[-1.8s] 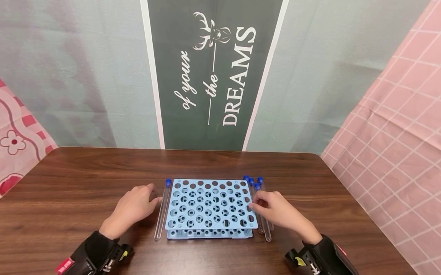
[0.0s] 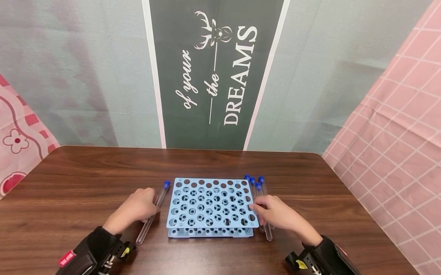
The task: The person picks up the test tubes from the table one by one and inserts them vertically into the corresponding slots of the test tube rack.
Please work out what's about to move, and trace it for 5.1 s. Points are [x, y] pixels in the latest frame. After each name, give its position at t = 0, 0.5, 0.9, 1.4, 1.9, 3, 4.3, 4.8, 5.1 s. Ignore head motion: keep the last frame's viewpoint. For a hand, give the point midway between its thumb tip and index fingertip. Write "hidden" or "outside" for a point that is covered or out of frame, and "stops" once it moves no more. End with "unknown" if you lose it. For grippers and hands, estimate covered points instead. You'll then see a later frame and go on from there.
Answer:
clear test tube with blue cap: [154, 212] [150, 201] [149, 195] [155, 185] [161, 179] [170, 166] [177, 163] [178, 167] [178, 167]
left hand: [157, 211] [153, 199] [153, 192] [158, 183] [165, 178] [174, 168] [180, 165] [180, 169] [180, 170]

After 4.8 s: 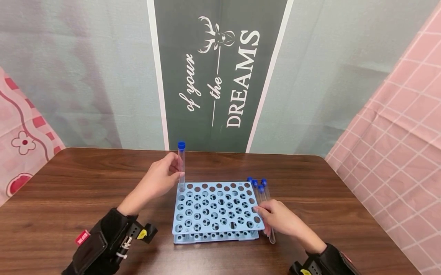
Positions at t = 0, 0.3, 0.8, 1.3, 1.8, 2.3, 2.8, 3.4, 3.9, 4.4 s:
left hand: [184, 170] [183, 171] [183, 172] [183, 171] [184, 174] [184, 178] [184, 179] [185, 180] [182, 185] [181, 209]

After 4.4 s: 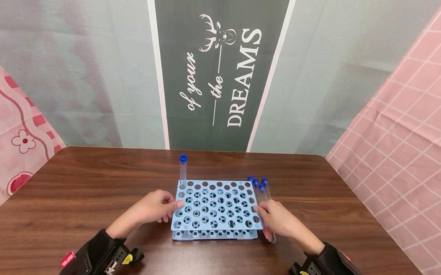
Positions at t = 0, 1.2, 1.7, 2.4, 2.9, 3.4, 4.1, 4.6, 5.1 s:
clear test tube with blue cap: [268, 193] [268, 193] [268, 193] [268, 193] [268, 193] [268, 193] [273, 206] stops
right hand: [261, 217] [262, 218] [264, 216] [274, 204] [280, 205] [279, 206] [279, 209] stops

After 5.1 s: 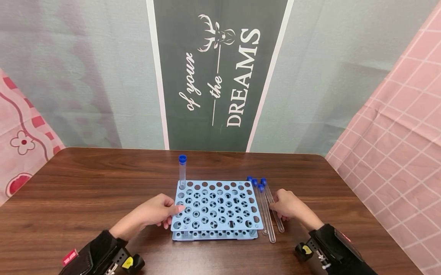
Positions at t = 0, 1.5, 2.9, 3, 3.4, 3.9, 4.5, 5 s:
clear test tube with blue cap: [273, 205] [277, 191] [285, 185] [285, 185] [284, 180] [277, 175] [267, 168] [261, 167]
right hand: [279, 210] [283, 198] [285, 194] [285, 193] [285, 189] [278, 182] [270, 176] [263, 175]

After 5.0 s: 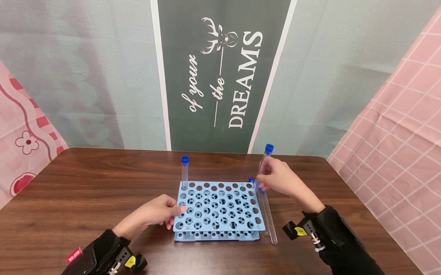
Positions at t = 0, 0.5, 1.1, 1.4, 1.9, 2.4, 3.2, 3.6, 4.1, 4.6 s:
clear test tube with blue cap: [263, 169] [255, 169] [247, 170] [243, 171] [234, 171] [225, 171] [216, 170] [211, 171] [206, 171] [203, 172]
right hand: [264, 176] [258, 178] [250, 178] [247, 179] [238, 179] [229, 179] [219, 179] [214, 181] [210, 181] [206, 181]

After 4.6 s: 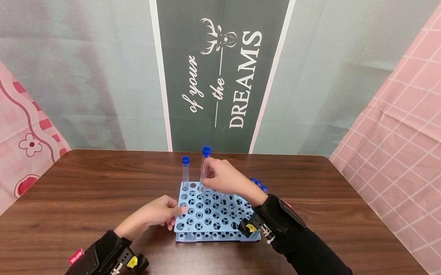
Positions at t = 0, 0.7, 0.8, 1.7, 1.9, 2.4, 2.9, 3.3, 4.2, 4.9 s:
clear test tube with blue cap: [203, 172] [200, 171] [200, 171] [197, 170] [197, 169] [197, 167] [196, 166] [195, 167] [194, 172] [193, 174]
right hand: [207, 181] [204, 180] [204, 180] [200, 177] [200, 177] [200, 175] [199, 173] [198, 173] [197, 178] [196, 181]

